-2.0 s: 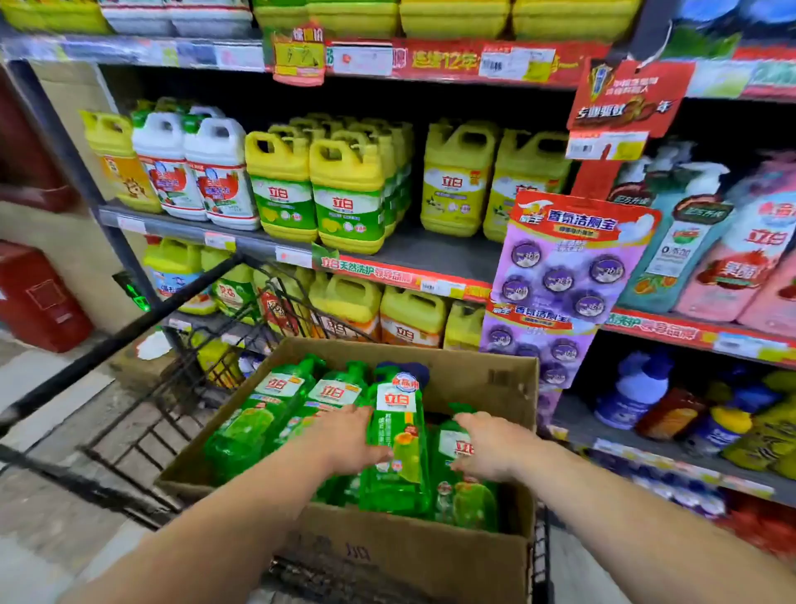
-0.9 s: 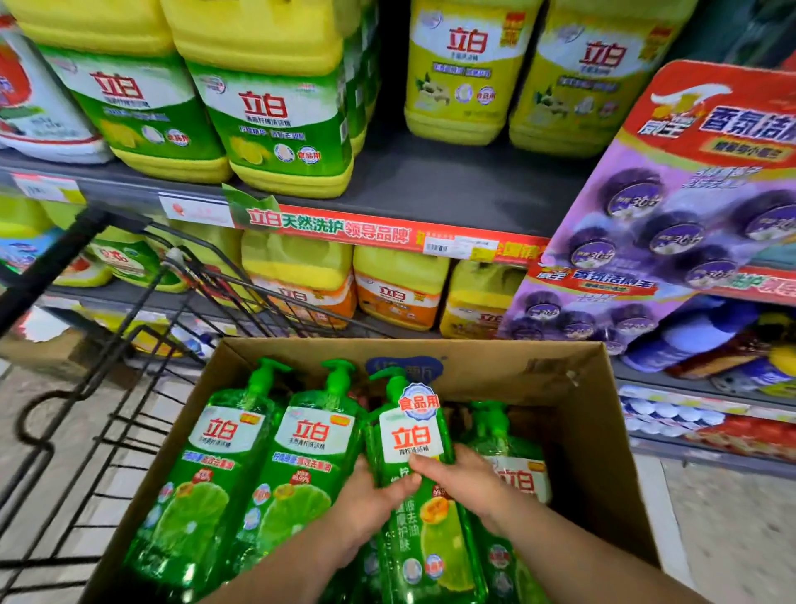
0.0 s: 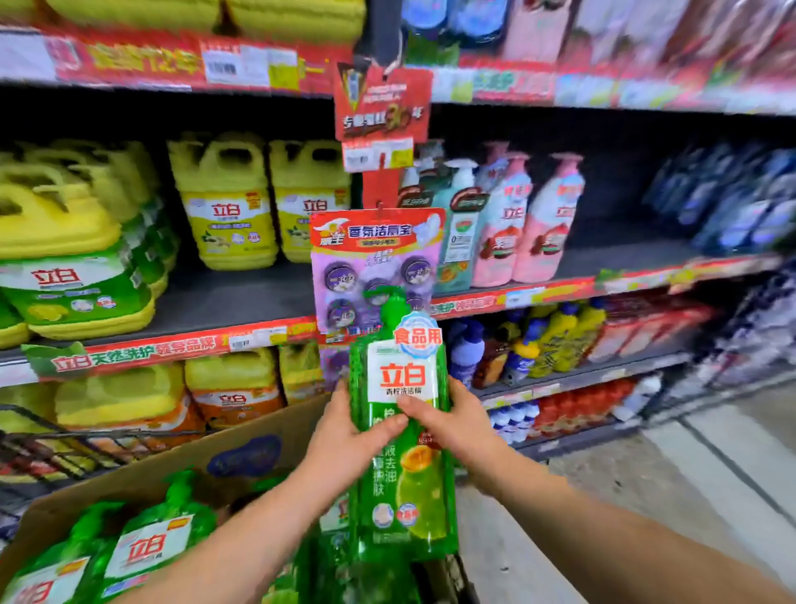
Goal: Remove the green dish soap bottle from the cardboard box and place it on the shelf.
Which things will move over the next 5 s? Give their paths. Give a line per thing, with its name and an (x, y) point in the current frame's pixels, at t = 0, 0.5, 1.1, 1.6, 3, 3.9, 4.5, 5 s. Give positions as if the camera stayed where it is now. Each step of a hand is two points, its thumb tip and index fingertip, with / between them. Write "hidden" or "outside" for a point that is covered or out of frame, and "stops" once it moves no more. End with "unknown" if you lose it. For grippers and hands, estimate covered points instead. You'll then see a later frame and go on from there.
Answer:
green dish soap pump bottle with round blue sticker: (402, 436) (753, 492) outside (758, 314) (616, 223) (563, 198) (559, 196) (549, 198)
left hand: (413, 422)/(377, 378) (793, 486)/(748, 421) outside outside/(767, 264) (653, 216)/(628, 194) (616, 263)/(589, 253) (618, 261)/(591, 253) (635, 247)/(604, 241)
right hand: (394, 400)/(410, 384) outside outside (787, 278)/(792, 276) (655, 213)/(664, 198) (598, 189)/(598, 177) (600, 193)/(599, 191) (655, 230)/(641, 210)

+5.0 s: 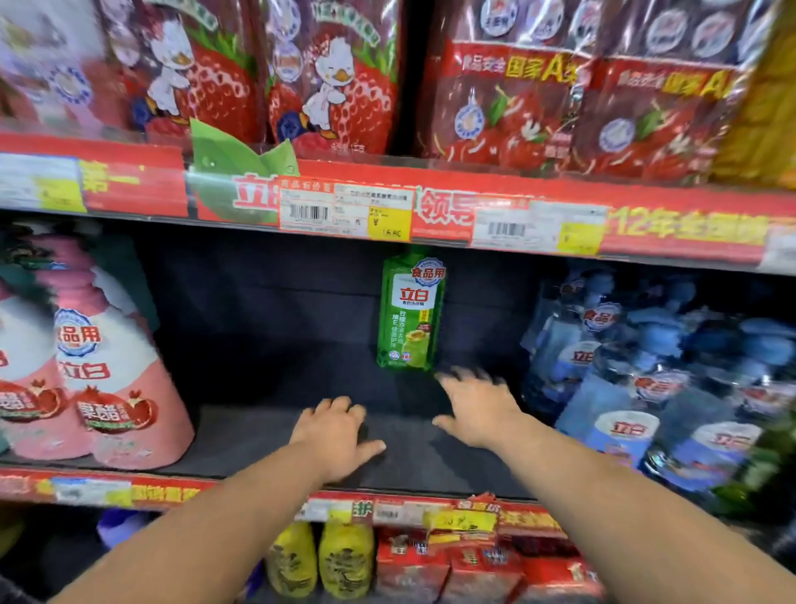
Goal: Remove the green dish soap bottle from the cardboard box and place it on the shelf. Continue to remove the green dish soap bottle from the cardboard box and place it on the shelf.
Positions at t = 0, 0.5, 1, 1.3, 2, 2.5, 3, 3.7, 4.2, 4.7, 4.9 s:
left hand: (383, 440)/(360, 410) (366, 504)/(340, 453) outside unknown
right hand: (432, 416)/(437, 368) (416, 495)/(420, 426) outside/(127, 534) outside unknown

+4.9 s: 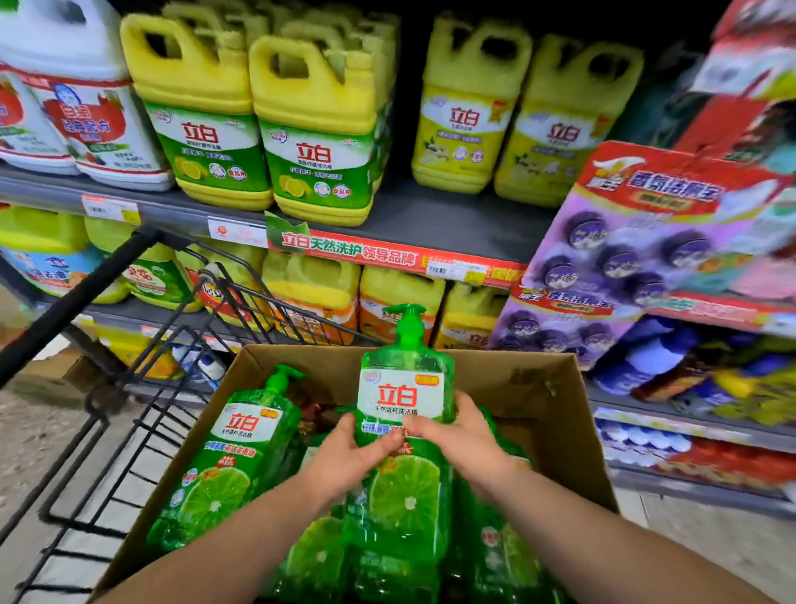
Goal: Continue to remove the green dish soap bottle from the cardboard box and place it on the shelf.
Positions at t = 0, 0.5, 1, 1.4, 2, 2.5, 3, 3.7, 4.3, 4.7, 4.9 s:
green dish soap pump bottle with lime label: (402, 446) (758, 516) outside outside outside outside outside outside outside outside outside
left hand: (400, 437)/(382, 418) (750, 498)/(683, 436) outside outside outside outside outside outside stops
right hand: (400, 423)/(426, 400) (765, 489)/(762, 449) outside outside outside outside outside outside outside stops

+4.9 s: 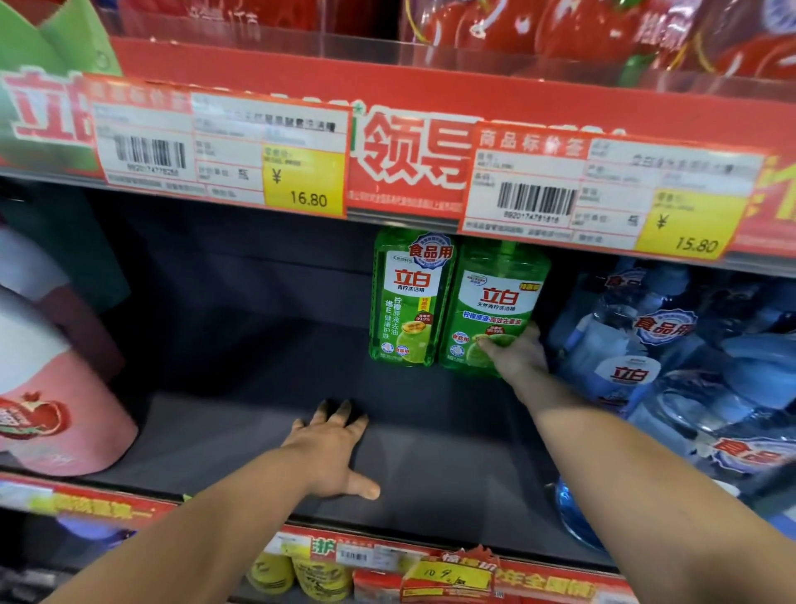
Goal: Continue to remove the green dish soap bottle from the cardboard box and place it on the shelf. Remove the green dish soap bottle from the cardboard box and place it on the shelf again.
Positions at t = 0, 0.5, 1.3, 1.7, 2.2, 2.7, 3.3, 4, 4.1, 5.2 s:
left hand: (376, 489)/(367, 406) (379, 455)/(359, 403) outside unknown
right hand: (479, 340)/(518, 328) (426, 386)/(446, 343) outside unknown

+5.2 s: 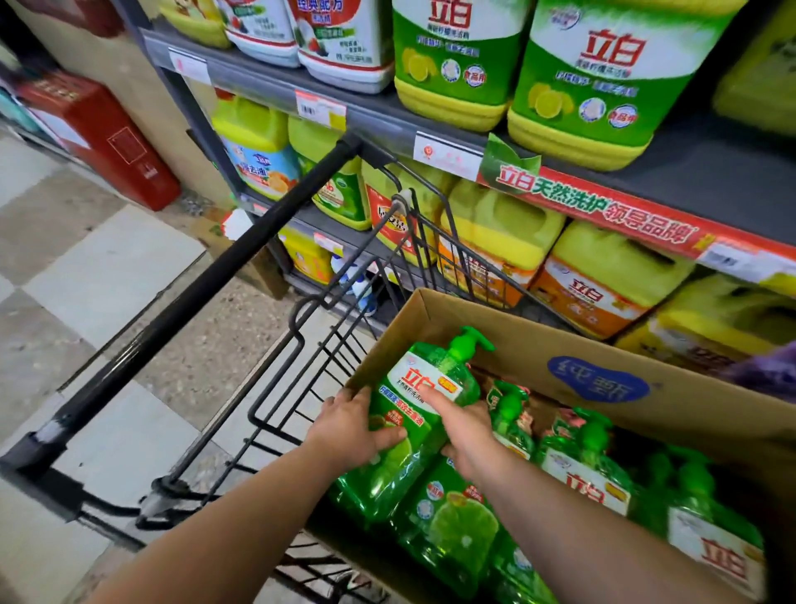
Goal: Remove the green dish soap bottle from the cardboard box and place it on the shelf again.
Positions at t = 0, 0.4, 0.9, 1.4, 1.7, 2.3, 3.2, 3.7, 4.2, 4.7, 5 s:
green dish soap pump bottle with lime label: (404, 423) (445, 434) (550, 514) outside hidden hidden hidden hidden hidden hidden hidden
left hand: (406, 427)/(367, 381) (444, 446)/(424, 396) (554, 523)/(527, 442) outside unknown
right hand: (417, 388)/(439, 392) (461, 393)/(482, 378) (613, 464)/(632, 433) unknown

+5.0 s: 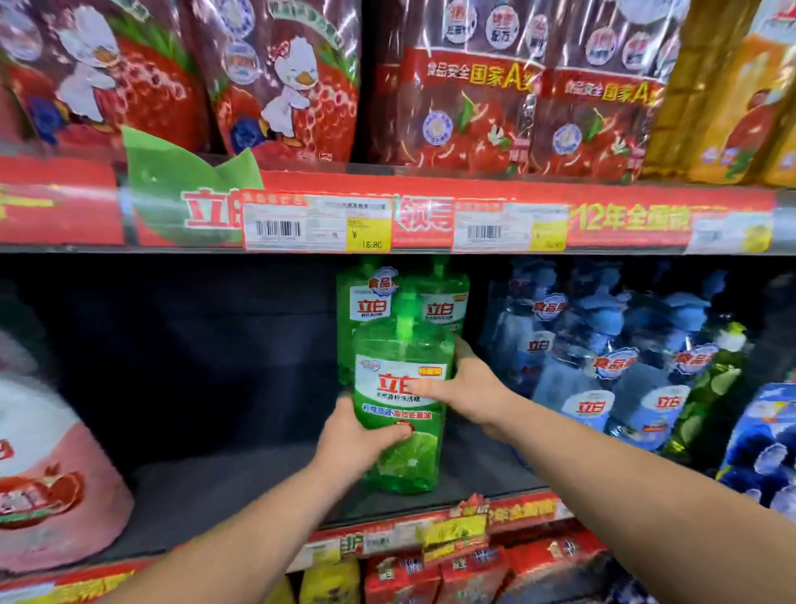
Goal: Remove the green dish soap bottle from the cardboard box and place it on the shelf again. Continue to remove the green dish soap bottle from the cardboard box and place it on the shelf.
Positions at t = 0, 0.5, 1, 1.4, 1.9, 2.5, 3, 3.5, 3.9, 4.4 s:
green dish soap pump bottle with lime label: (399, 399) (376, 347) (372, 340) (373, 339) (371, 345) (371, 345) (371, 345) hidden hidden hidden
left hand: (410, 431)/(374, 398) (371, 385)/(343, 350) (364, 377)/(345, 349) (365, 374)/(340, 351) (357, 431)/(326, 387) outside unknown
right hand: (407, 391)/(419, 363) (384, 344)/(394, 312) (381, 335)/(395, 306) (388, 347)/(404, 320) (399, 419)/(410, 368) outside unknown

